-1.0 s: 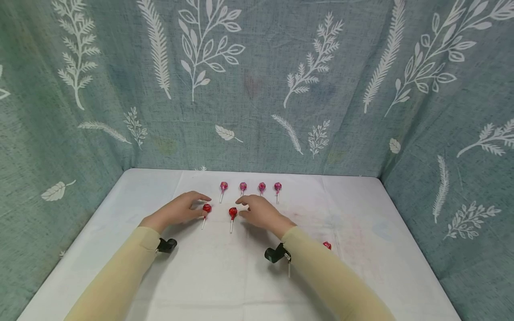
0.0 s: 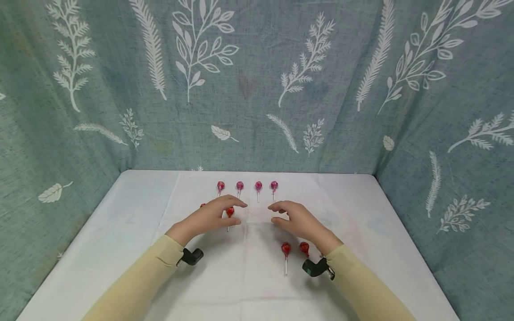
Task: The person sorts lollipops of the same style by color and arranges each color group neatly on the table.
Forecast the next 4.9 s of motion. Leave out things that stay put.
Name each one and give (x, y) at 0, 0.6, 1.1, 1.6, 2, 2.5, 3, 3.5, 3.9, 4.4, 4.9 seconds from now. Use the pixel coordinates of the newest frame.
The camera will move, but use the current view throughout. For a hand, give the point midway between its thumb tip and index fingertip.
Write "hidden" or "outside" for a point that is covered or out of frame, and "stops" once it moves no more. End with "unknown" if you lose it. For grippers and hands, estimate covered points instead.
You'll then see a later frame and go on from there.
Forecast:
red lollipop: (286, 251) (286, 251) (286, 251) (286, 251) (287, 249) (287, 249) (287, 250) (277, 235) (259, 217) (253, 209) (253, 211)
left hand: (235, 214) (256, 225) (271, 236) (277, 241) (279, 244) (280, 246) (279, 248) (269, 232) (251, 215) (245, 208) (245, 208)
right hand: (260, 214) (285, 228) (298, 236) (297, 241) stops

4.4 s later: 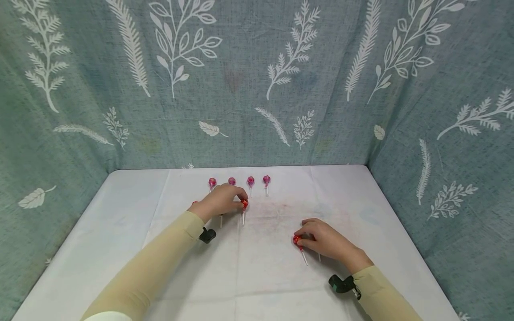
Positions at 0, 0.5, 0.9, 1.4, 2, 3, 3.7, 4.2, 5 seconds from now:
red lollipop: (298, 243) (298, 242) (297, 243) (297, 242) (290, 228) (270, 206) (264, 207) stops
right hand: (287, 239) (286, 239) (286, 239) (286, 239) (278, 226) (257, 205) (251, 206) (251, 205) (273, 211)

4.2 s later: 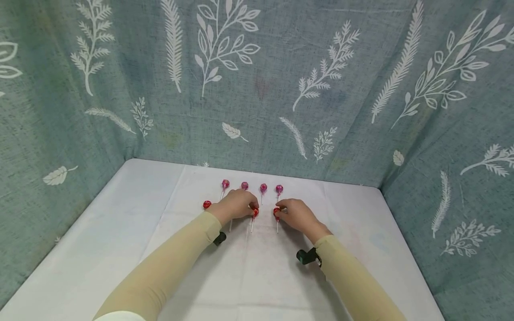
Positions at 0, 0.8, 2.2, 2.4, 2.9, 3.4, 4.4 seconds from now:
red lollipop: (325, 256) (325, 256) (329, 252) (330, 251) (328, 239) (321, 225) (300, 214)
right hand: (266, 210) (288, 220) (314, 246) (315, 245) (314, 234) (308, 222) (288, 210)

